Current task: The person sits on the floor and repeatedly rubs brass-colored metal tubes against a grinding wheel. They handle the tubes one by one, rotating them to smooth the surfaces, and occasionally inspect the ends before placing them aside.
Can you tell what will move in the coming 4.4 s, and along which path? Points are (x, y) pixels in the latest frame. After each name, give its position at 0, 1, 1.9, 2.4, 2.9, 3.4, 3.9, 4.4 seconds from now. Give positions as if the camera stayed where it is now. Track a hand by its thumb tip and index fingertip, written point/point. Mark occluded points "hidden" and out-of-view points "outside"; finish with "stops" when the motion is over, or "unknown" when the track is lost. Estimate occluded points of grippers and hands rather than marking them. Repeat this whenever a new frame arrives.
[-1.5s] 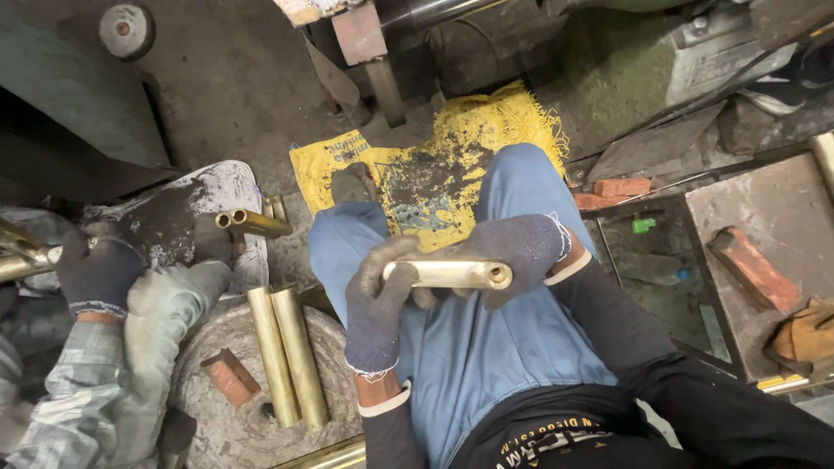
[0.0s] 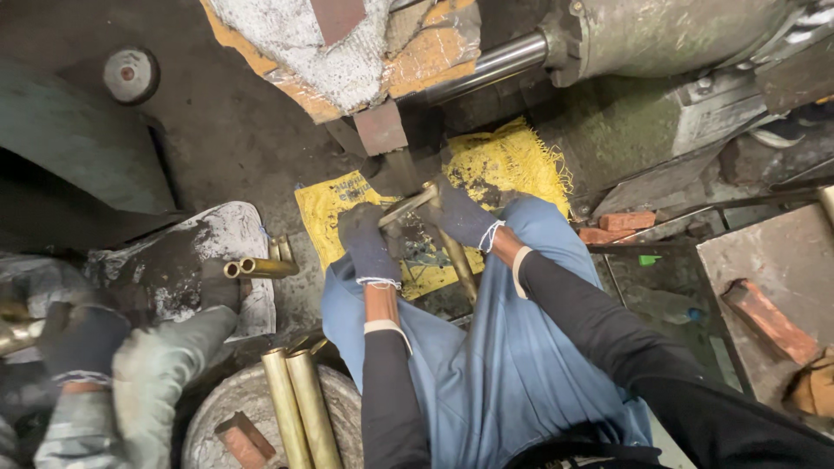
L-shaped brass tube: (443, 232) (424, 324) (445, 250) (425, 233) (415, 229) (419, 223) (463, 450) outside
left hand: (379, 209)/(383, 212) (406, 268)/(414, 256) (432, 267)/(416, 247) (427, 211)/(421, 198) (420, 206)/(411, 205) (416, 229)/(407, 213) (455, 418)/(456, 398) outside
right hand: (422, 212)/(435, 194) (427, 384)/(425, 340) (481, 248)/(468, 246) (447, 192)/(447, 197) (449, 177)/(446, 186) (458, 213)/(456, 231) outside/(491, 452) outside/(566, 432)

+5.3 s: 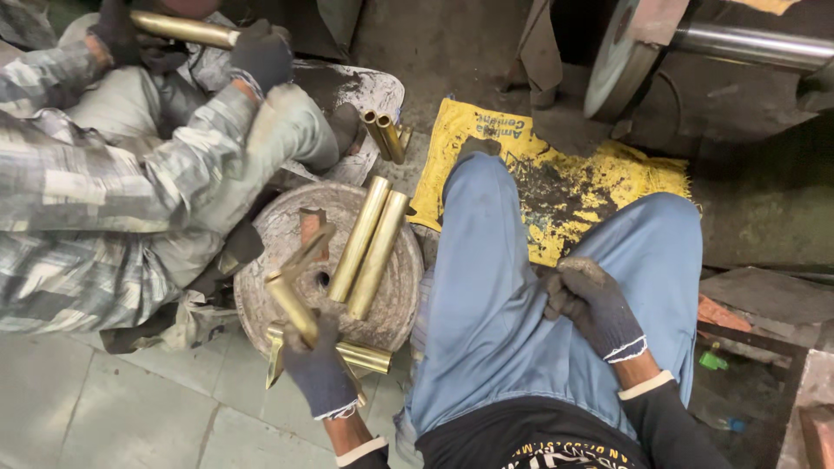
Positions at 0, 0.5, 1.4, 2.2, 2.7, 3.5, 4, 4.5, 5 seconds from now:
L-shaped brass tube: (300, 317) (348, 253) (331, 222) (341, 223) (344, 213) hidden hidden hidden (346, 236)
L-shaped brass tube: outside outside outside outside outside outside outside outside (765, 338)
left hand: (329, 317)/(318, 314) (368, 258)/(374, 257) (346, 224)/(341, 215) (349, 229)/(336, 219) (333, 218)/(328, 217) (542, 249)/(538, 239) (558, 272)/(559, 256) (575, 289)/(578, 259) (655, 361)/(660, 316)
right hand: (567, 269)/(554, 276) (573, 276)/(562, 275) (567, 275)/(554, 275) (566, 279)/(553, 278) (583, 282)/(569, 281) outside outside outside (806, 370)/(803, 323)

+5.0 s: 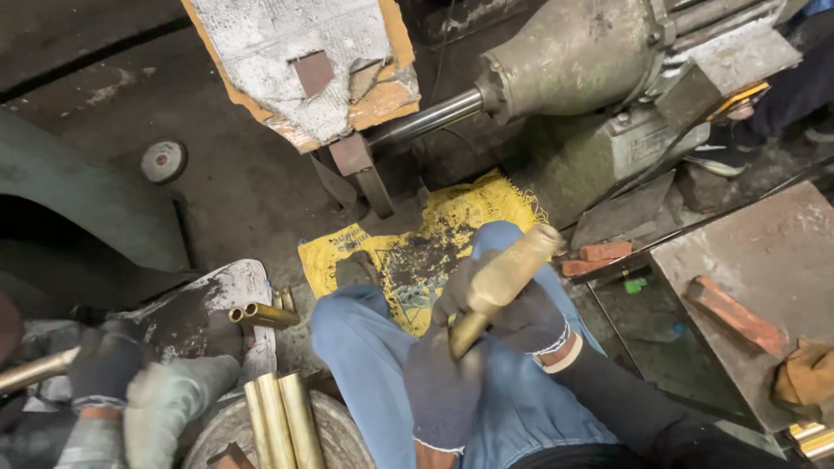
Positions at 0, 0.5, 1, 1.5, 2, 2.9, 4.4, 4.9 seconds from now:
L-shaped brass tube: (485, 300) (436, 328) (453, 383) (391, 338) (359, 329) (385, 323) (495, 335) (521, 276)
left hand: (483, 347)/(458, 317) (447, 387)/(418, 361) (459, 310)/(439, 278) (385, 241)/(388, 248) (384, 224)/(383, 246) (379, 229)/(379, 243) (418, 290)/(421, 260) (402, 296)/(407, 294)
right hand: (497, 313)/(480, 282) (430, 280)/(430, 273) (429, 331)/(411, 315) (383, 273)/(379, 274) (376, 266)/(373, 261) (389, 262)/(393, 260) (415, 301)/(400, 297) (453, 327)/(436, 305)

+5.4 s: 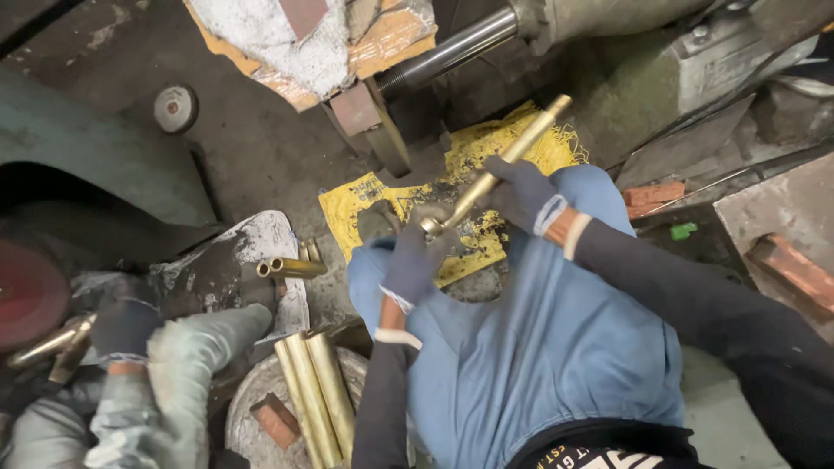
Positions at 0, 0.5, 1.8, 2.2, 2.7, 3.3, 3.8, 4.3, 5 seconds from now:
L-shaped brass tube: (489, 177) (460, 167) (475, 173) (463, 223) (437, 303) (401, 262) (390, 241) (368, 215) (381, 236)
left hand: (454, 232)/(443, 218) (429, 190)/(415, 191) (436, 178)/(440, 178) (488, 253)/(473, 250) (507, 291)/(483, 305) (359, 240)/(367, 235) (355, 230)/(369, 229) (330, 206)/(344, 205) (344, 238)/(348, 235)
right hand: (488, 166)/(482, 167) (452, 173)/(445, 170) (471, 145)/(475, 156) (462, 229)/(448, 220) (519, 336)/(494, 299) (434, 254)/(433, 237) (408, 201)/(413, 198) (407, 177)/(406, 183) (415, 211)/(417, 198)

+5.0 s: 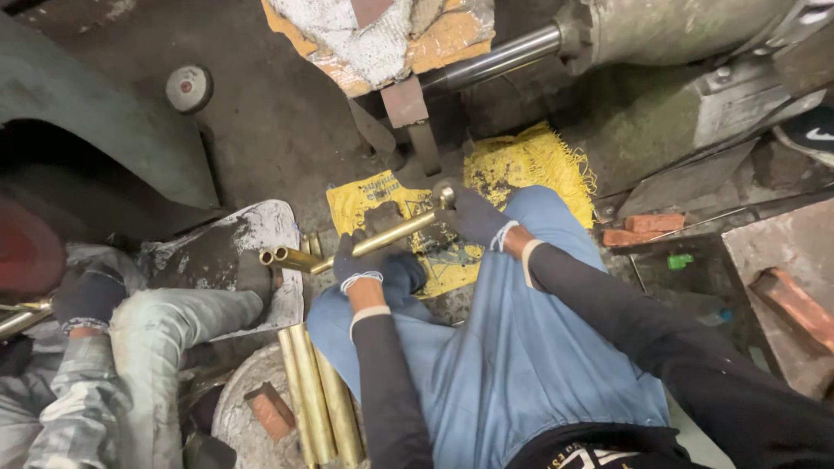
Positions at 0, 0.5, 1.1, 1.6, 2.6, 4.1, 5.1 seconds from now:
L-shaped brass tube: (391, 234) (398, 235) (389, 228) (363, 282) (363, 206) (362, 265) (389, 194)
long reddish polishing compound bar: (795, 307) (795, 307) (795, 307) (795, 307) (461, 203) (803, 315) (803, 315)
left hand: (349, 234)/(353, 232) (353, 229)/(355, 223) (331, 238)/(343, 234) (324, 276)/(358, 257) (349, 186)/(347, 189) (334, 238)/(355, 229) (373, 175)/(381, 180)
right hand: (436, 212)/(437, 200) (431, 201)/(435, 196) (434, 190)/(432, 191) (646, 247)/(654, 233) (454, 194)/(451, 199) (464, 260)/(446, 252) (448, 169)/(451, 179)

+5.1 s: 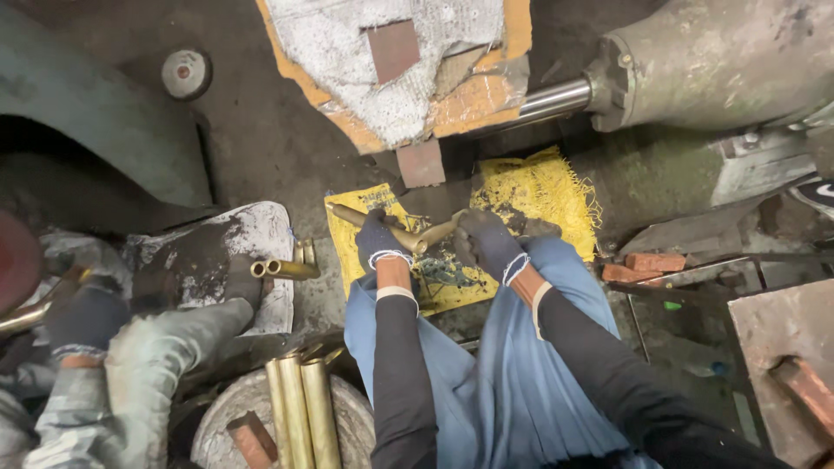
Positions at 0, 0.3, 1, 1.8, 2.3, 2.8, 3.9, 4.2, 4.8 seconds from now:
L-shaped brass tube: (395, 236) (401, 232) (463, 320) (561, 421) (493, 301) (482, 291) (456, 289) (458, 327) (538, 405)
left hand: (379, 210)/(387, 215) (391, 210)/(387, 215) (480, 321)/(483, 311) (452, 330)/(450, 306) (442, 230)/(448, 226) (431, 230)/(429, 223) (391, 242)/(391, 238) (358, 281)/(357, 269) (497, 454)/(466, 391)
right hand: (461, 219)/(463, 230) (471, 219)/(464, 227) (530, 292)/(512, 285) (556, 351)/(523, 349) (510, 260)/(494, 260) (496, 246)/(480, 248) (453, 242)/(439, 245) (442, 298)/(424, 294) (542, 462)/(515, 412)

